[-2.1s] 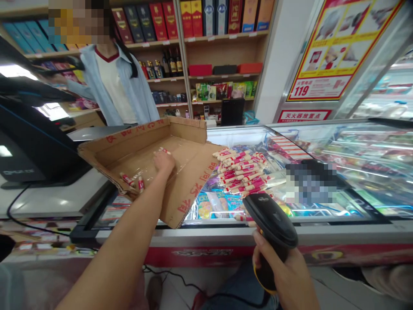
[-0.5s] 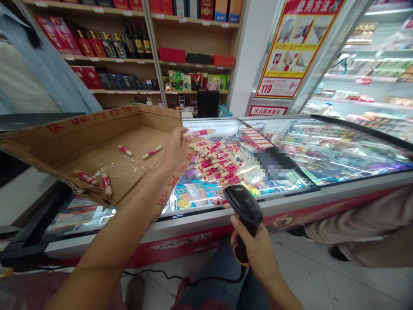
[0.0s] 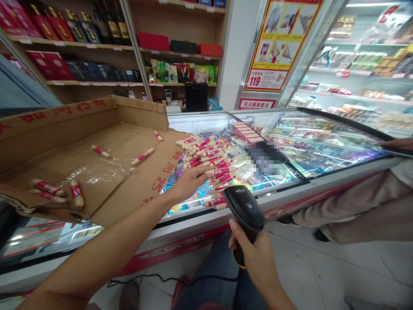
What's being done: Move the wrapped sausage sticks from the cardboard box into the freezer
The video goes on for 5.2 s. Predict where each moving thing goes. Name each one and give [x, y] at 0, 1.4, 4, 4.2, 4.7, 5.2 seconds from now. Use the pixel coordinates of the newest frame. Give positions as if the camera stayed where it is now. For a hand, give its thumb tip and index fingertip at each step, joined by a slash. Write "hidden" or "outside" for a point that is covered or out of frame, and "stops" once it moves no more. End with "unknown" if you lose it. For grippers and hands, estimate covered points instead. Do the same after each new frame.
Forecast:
black handheld barcode scanner: [245, 214] [238, 211] [214, 189] [223, 195] [241, 213] [238, 216]
pink-labelled sausage stick: [158, 135] [158, 135] [157, 136] [151, 126] [203, 155] [215, 173]
left hand: [216, 174]/[219, 174] [214, 175]/[219, 176] [159, 137]/[156, 140] [154, 132]/[150, 135] [202, 155]/[207, 156] [209, 174]/[212, 177]
right hand: [230, 220]/[230, 229] [224, 218]/[225, 231] [198, 198]/[200, 216] [208, 201]/[207, 212] [228, 219]/[225, 218] [223, 221]/[223, 235]

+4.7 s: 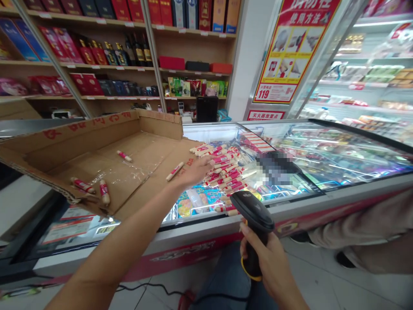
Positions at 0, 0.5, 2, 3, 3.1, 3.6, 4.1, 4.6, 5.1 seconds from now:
black handheld barcode scanner: [254, 219] [250, 222] [247, 214] [260, 221] [260, 222] [258, 222] [248, 224] [235, 222] [248, 220]
pink-labelled sausage stick: [216, 161] [228, 179] [228, 178] [229, 174] [229, 174] hidden hidden hidden hidden
pink-labelled sausage stick: [175, 171] [175, 171] [175, 171] [175, 171] [175, 171] [175, 171] [176, 171] [178, 158] [223, 167]
left hand: [215, 161]/[219, 163] [221, 180]/[224, 183] [222, 180]/[223, 182] [224, 181]/[223, 177] [224, 181]/[223, 177] [212, 169]/[210, 164] [179, 177]/[171, 183] [171, 166]/[171, 166] [215, 168]/[221, 169]
right hand: [241, 223]/[238, 224] [236, 225]/[236, 240] [233, 217]/[232, 225] [245, 224]/[243, 229] [245, 225]/[243, 233] [243, 225]/[242, 232] [232, 229]/[232, 244] [220, 228]/[220, 232] [234, 225]/[232, 231]

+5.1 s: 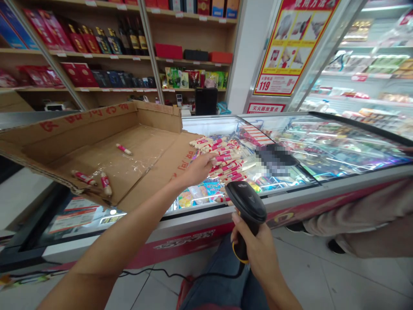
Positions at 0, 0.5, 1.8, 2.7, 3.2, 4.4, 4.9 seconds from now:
black handheld barcode scanner: [247, 208] [244, 207] [242, 204] [255, 209] [250, 207] hidden [231, 202]
pink-labelled sausage stick: [123, 149] [123, 149] [123, 149] [123, 149] [123, 149] [120, 148] [139, 130]
left hand: [215, 160]/[221, 161] [208, 167]/[211, 165] [208, 167]/[210, 166] [222, 168]/[220, 165] [224, 173]/[220, 167] [132, 150]/[120, 151] [137, 139]/[137, 141]
right hand: [234, 213]/[232, 220] [229, 212]/[228, 224] [229, 209]/[227, 219] [241, 213]/[239, 228] [235, 211]/[235, 220] unknown

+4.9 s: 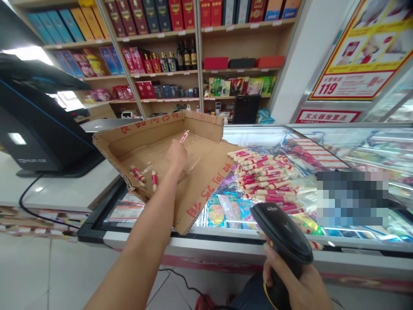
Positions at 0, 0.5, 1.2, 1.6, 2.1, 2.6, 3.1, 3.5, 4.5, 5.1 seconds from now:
black handheld barcode scanner: [283, 241] [316, 260] [309, 256] [308, 254] [305, 250] [301, 247] [298, 244] [297, 243] [329, 264] [319, 262]
pink-labelled sausage stick: [184, 137] [261, 176] [260, 185] [256, 182] [269, 191] [274, 184] [275, 184] [276, 195] [270, 181] hidden
left hand: [181, 145]/[180, 146] [266, 177]/[251, 185] [265, 194]/[265, 192] [259, 189]/[261, 182] [259, 190]/[265, 185] [262, 193]/[266, 184] [264, 194]/[268, 185] [263, 193]/[267, 189] [261, 184]/[263, 181] [240, 175]/[238, 172]
right hand: [263, 247]/[267, 276] [294, 259]/[288, 268] [287, 258]/[285, 279] [288, 255]/[284, 272] [285, 251]/[279, 257] [281, 247]/[275, 255] [278, 245]/[271, 248] [276, 244]/[270, 248] [302, 262]/[294, 274] [294, 261]/[288, 275]

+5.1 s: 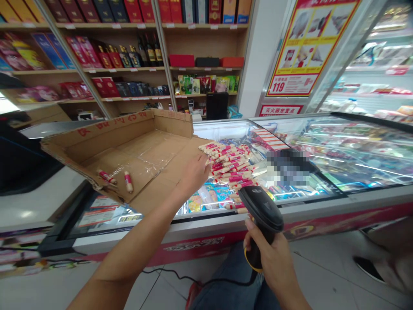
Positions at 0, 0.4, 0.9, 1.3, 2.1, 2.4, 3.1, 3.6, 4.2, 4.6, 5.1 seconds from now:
black handheld barcode scanner: [261, 215] [255, 217] [252, 215] [258, 213] [251, 210] [249, 211] [249, 211] [249, 210] [251, 217] stops
pink-labelled sausage stick: [128, 181] [139, 170] [151, 158] [229, 158] [235, 174] [234, 176] [234, 177] [233, 177] [232, 175] [234, 175] [231, 173]
left hand: [209, 164]/[208, 162] [138, 176]/[134, 177] [150, 170]/[150, 166] [220, 163]/[226, 156] [228, 181]/[236, 173] [228, 183]/[236, 176] [228, 184]/[236, 178] [230, 182]/[225, 190] [227, 182]/[234, 175] [227, 180]/[233, 172] [226, 179]/[233, 169]
right hand: [246, 219]/[245, 231] [239, 221]/[243, 246] [236, 219]/[236, 227] [243, 218]/[242, 227] [236, 215]/[237, 228] [235, 216]/[236, 227] [234, 214]/[236, 223] [235, 214]/[236, 225] [234, 223]/[235, 232] [234, 225]/[236, 237] [235, 226]/[236, 238]

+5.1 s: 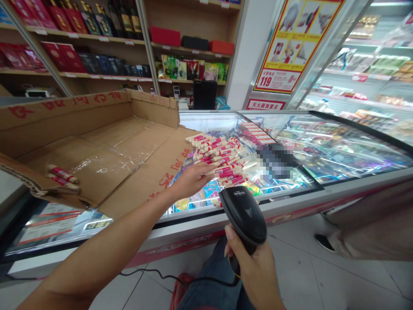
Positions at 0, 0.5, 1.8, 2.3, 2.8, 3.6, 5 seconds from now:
black handheld barcode scanner: [244, 220] [251, 214] hidden hidden hidden [235, 202] [232, 200]
pink-labelled sausage stick: [63, 174] [63, 174] [63, 174] [62, 165] [127, 154] [198, 142] [215, 163]
pink-labelled sausage stick: [63, 182] [63, 182] hidden hidden [109, 162] [165, 158] [165, 158]
left hand: [215, 176]/[223, 165] [210, 148]/[214, 147] [104, 173]/[102, 175] [81, 170]/[75, 176] [122, 163]/[121, 165] [197, 147]/[200, 146] [206, 165]/[212, 161]
right hand: [226, 229]/[226, 240] [236, 222]/[235, 235] unknown

